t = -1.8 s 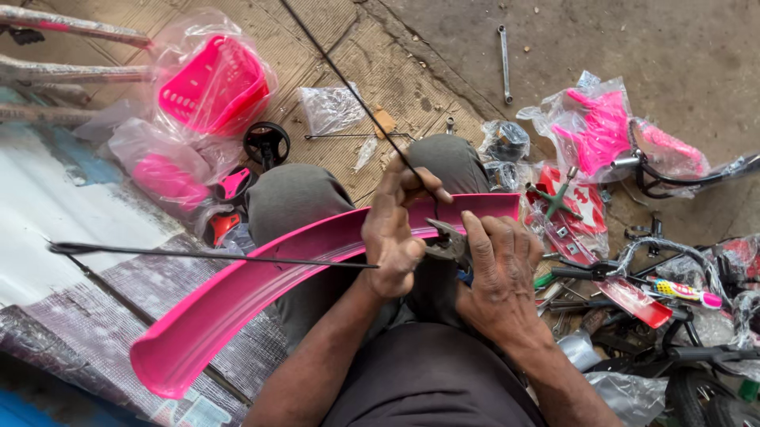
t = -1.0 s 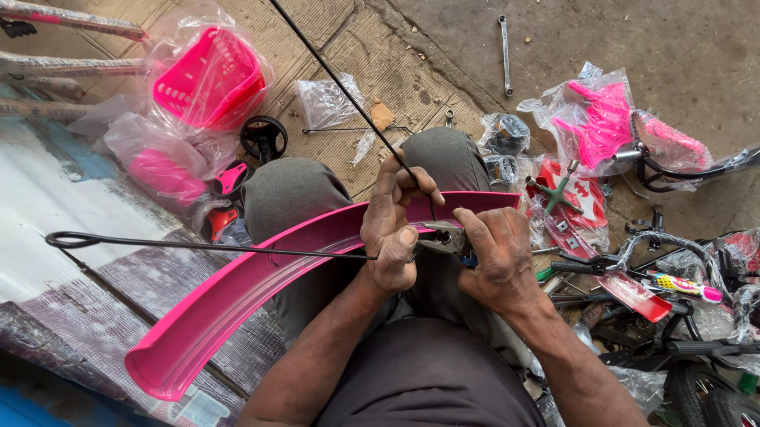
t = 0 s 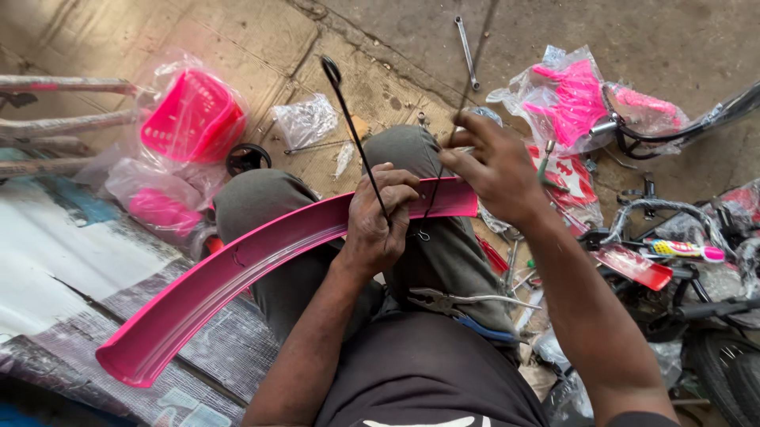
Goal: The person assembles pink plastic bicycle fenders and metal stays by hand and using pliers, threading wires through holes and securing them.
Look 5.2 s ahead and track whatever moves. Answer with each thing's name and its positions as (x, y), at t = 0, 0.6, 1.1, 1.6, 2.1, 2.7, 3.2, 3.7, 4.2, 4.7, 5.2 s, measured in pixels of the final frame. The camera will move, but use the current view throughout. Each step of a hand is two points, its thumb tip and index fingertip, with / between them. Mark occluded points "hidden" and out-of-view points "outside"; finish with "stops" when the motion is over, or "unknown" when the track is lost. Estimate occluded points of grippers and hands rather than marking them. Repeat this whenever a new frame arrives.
pink plastic bicycle fender: (271, 247) (277, 240) (260, 246) (273, 225) (277, 221) (310, 208) (313, 204) (265, 238) (257, 257) (278, 264) (285, 270)
black wire fender stay: (418, 230) (424, 197) (412, 194) (404, 182) (407, 181) (410, 180) (413, 172) (413, 177) (411, 180) (418, 190) (427, 195)
red-handled screwdriver: (489, 253) (489, 253) (489, 253) (476, 257) (461, 259) (459, 256) (484, 239) (484, 239) hidden hidden hidden
left hand: (410, 198)/(414, 195) (412, 195)/(412, 193) (389, 187)/(383, 188) (379, 177)/(371, 184) (381, 176)/(373, 180) (381, 174)/(369, 186) (385, 168)/(375, 184) (390, 174)/(389, 174) (389, 186)/(386, 185) (402, 195)/(398, 193) (410, 205)/(407, 200)
right hand: (456, 156)/(461, 125) (482, 183)/(491, 177) (500, 189)/(516, 161) (491, 269)/(486, 265) (474, 268)/(474, 258) (454, 275)/(466, 265) (461, 273)/(461, 267) (524, 194)/(524, 191) (417, 193)/(417, 186) (427, 204)/(430, 196) (438, 220)/(447, 213)

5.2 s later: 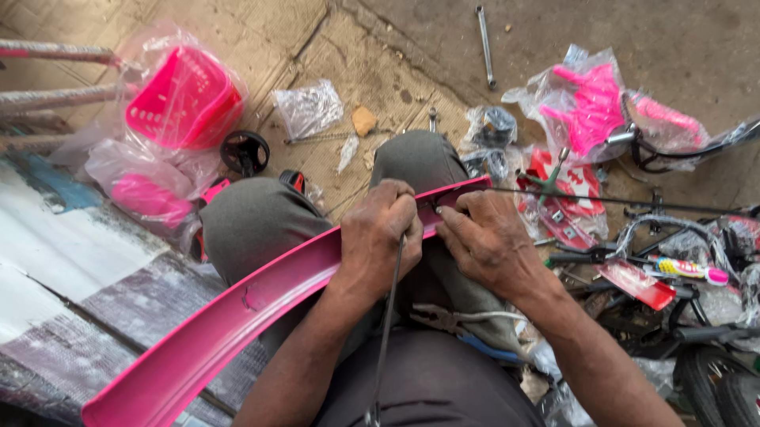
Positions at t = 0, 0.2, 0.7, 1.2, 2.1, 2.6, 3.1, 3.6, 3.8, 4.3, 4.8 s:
pink plastic bicycle fender: (273, 287) (274, 289) (284, 288) (292, 284) (292, 284) (293, 282) (293, 283) (293, 264) (293, 251) (287, 251) (571, 228)
black wire fender stay: (430, 204) (428, 205) (428, 205) (432, 209) (437, 204) (431, 215) (424, 212) (443, 211) (442, 206) (441, 203) (608, 190)
left hand: (412, 215)/(409, 211) (412, 215)/(410, 212) (416, 222)/(411, 216) (418, 218)/(412, 206) (420, 213)/(417, 208) (419, 219)/(415, 201) (416, 219)/(411, 189) (431, 203)/(418, 187) (442, 189)/(411, 191) (447, 183)/(404, 188) (625, 186)/(633, 153)
right hand: (441, 230)/(451, 224) (444, 231)/(449, 219) (440, 220)/(440, 214) (438, 217)/(447, 205) (444, 216)/(452, 209) (441, 220)/(458, 213) (443, 217)/(452, 213) (501, 218)/(499, 206) (491, 250)/(493, 243) (453, 266)/(464, 254) (454, 292)/(486, 219)

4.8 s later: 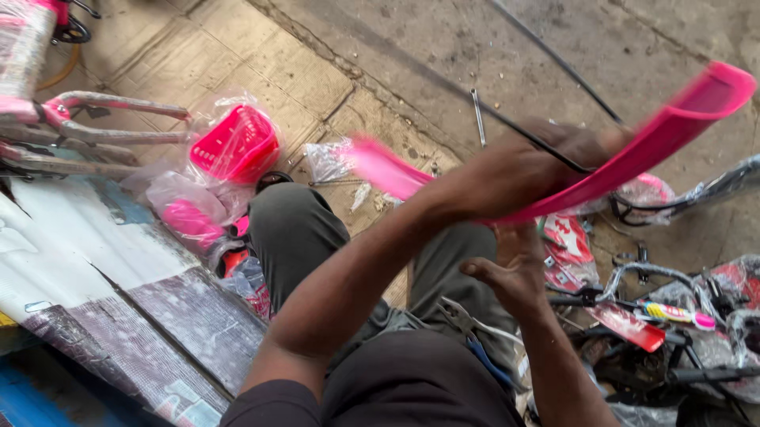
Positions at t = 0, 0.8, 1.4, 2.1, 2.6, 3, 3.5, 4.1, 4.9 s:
pink plastic bicycle fender: (564, 199) (369, 186) (355, 172) (306, 155) (326, 172) (340, 173) (347, 186) stops
black wire fender stay: (590, 168) (330, 163) (310, 161) (258, 145) (275, 159) (293, 161) (305, 164) (305, 161) (302, 172)
blue-handled pliers: (470, 329) (470, 329) (470, 329) (470, 329) (470, 329) hidden hidden hidden (545, 322)
dirty beige rag: hidden hidden hidden (531, 394) (531, 394) (545, 403) (508, 401) (539, 363) (492, 399)
left hand: (601, 158)/(607, 147) (338, 169)/(333, 160) (314, 163)/(312, 162) (270, 157)/(259, 150) (280, 163)/(274, 154) (296, 169)/(293, 160) (307, 170)/(307, 171) (310, 165)/(308, 164) (313, 173)/(307, 168)
right hand: (469, 263)/(497, 206) (410, 257)/(406, 239) (537, 343)/(540, 344) (477, 353)/(486, 347) (480, 376)/(482, 391) (490, 386)/(496, 370) (489, 368)/(493, 360) (541, 370)/(544, 363) (515, 349)/(521, 347)

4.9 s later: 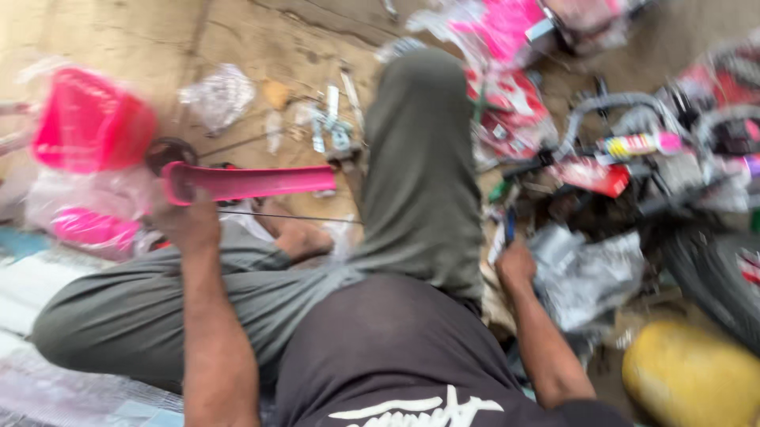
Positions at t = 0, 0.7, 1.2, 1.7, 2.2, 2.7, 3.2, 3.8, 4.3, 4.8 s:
pink plastic bicycle fender: (243, 183) (256, 195) (242, 200) (238, 202) (228, 190) (229, 190) (235, 201) stops
black wire fender stay: (184, 187) (204, 186) (198, 196) (204, 198) stops
blue-handled pliers: (505, 231) (410, 213) (299, 191) (264, 194) (263, 195) (258, 197) (263, 191) (254, 191) stops
left hand: (197, 183)/(188, 180) (205, 189)/(197, 191) (197, 200)/(190, 204) (201, 199)/(195, 200) (199, 199)/(196, 199) (199, 201)/(196, 200) (204, 201)/(202, 199) (206, 199)/(199, 194) (205, 200)/(202, 198) (205, 199)/(204, 198)

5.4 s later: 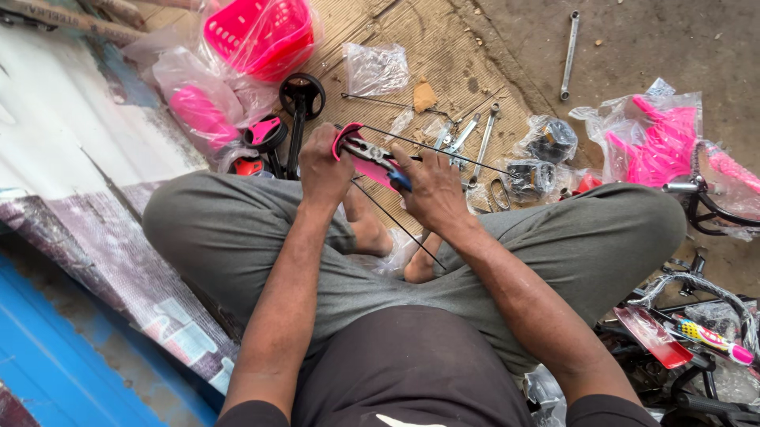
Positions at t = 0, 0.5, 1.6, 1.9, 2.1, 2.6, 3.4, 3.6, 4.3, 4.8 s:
pink plastic bicycle fender: (366, 166) (365, 165) (367, 155) (363, 158) (365, 156) (363, 163) (370, 156) (365, 165) (370, 151) (368, 150)
right hand: (400, 186)/(393, 145) (407, 178)/(405, 148) (392, 193)/(394, 183) (400, 197)/(402, 176) (398, 194)/(395, 180) (413, 188)/(401, 151) (390, 203)/(392, 191) (406, 186)/(399, 159) (388, 194)/(391, 174) (394, 186)/(396, 169)

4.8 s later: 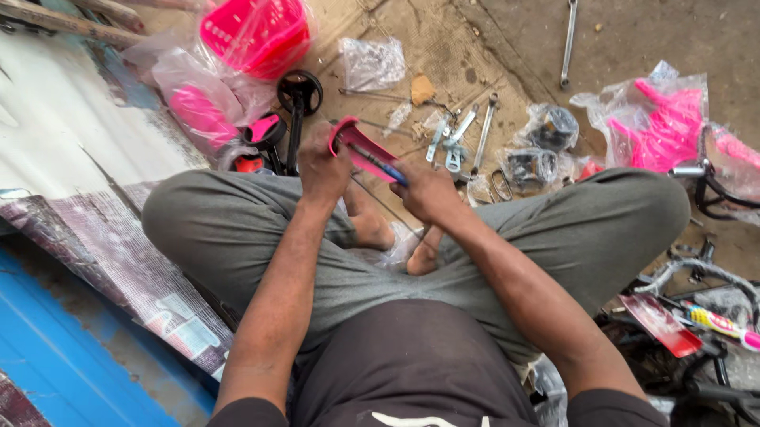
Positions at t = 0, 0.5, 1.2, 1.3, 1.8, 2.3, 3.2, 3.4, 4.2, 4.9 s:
pink plastic bicycle fender: (366, 148) (363, 152) (362, 160) (360, 160) (360, 160) (370, 150) (372, 150) (377, 150) (404, 121) (635, 219)
black wire fender stay: (338, 136) (338, 133) (338, 136) (338, 135) (336, 136) (344, 140) (343, 142) (344, 141) (323, 98) (547, 187)
blue-handled pliers: (380, 165) (378, 163) (378, 161) (377, 159) (374, 158) (384, 167) (381, 169) (385, 170) (593, 194) outside
left hand: (337, 138)/(335, 137) (335, 135)/(334, 132) (333, 141)/(334, 140) (334, 140)/(335, 139) (332, 139)/(332, 138) (341, 144)/(340, 140) (339, 144)/(340, 142) (339, 143)/(341, 140) (318, 58)/(316, 66) (543, 178)/(547, 191)
right hand: (393, 184)/(395, 167) (388, 187)/(383, 150) (388, 187)/(388, 150) (391, 184)/(384, 146) (399, 178)/(378, 144) (394, 193)/(391, 174) (390, 194)/(387, 158) (390, 198)/(380, 184) (619, 181)/(604, 181) outside

